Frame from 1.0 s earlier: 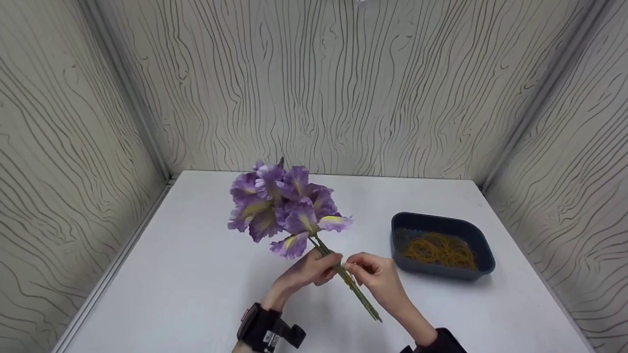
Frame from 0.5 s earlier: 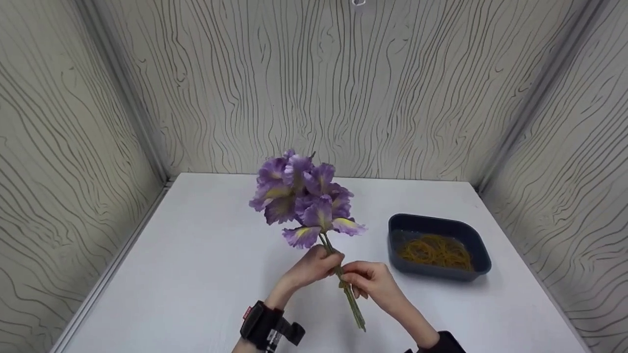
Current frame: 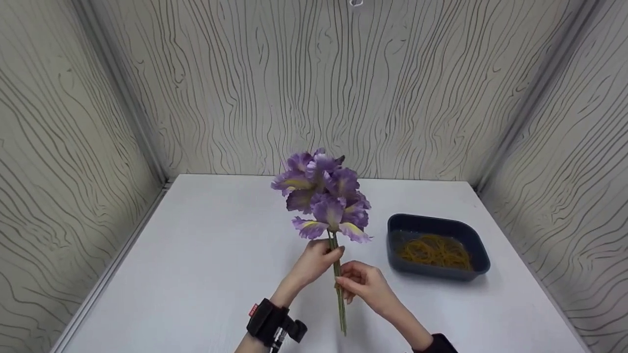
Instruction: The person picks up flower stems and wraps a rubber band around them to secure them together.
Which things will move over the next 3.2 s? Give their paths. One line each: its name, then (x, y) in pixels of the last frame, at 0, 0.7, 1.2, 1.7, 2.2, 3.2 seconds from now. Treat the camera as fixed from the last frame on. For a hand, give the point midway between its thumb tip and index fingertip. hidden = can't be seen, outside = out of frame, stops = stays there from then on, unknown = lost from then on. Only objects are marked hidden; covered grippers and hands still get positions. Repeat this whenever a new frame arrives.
bunch of purple iris flowers: (329, 208) (328, 214) (333, 218) (333, 221) (333, 225) hidden
left hand: (345, 262) (342, 260) (324, 257) (311, 254) (306, 252) unknown

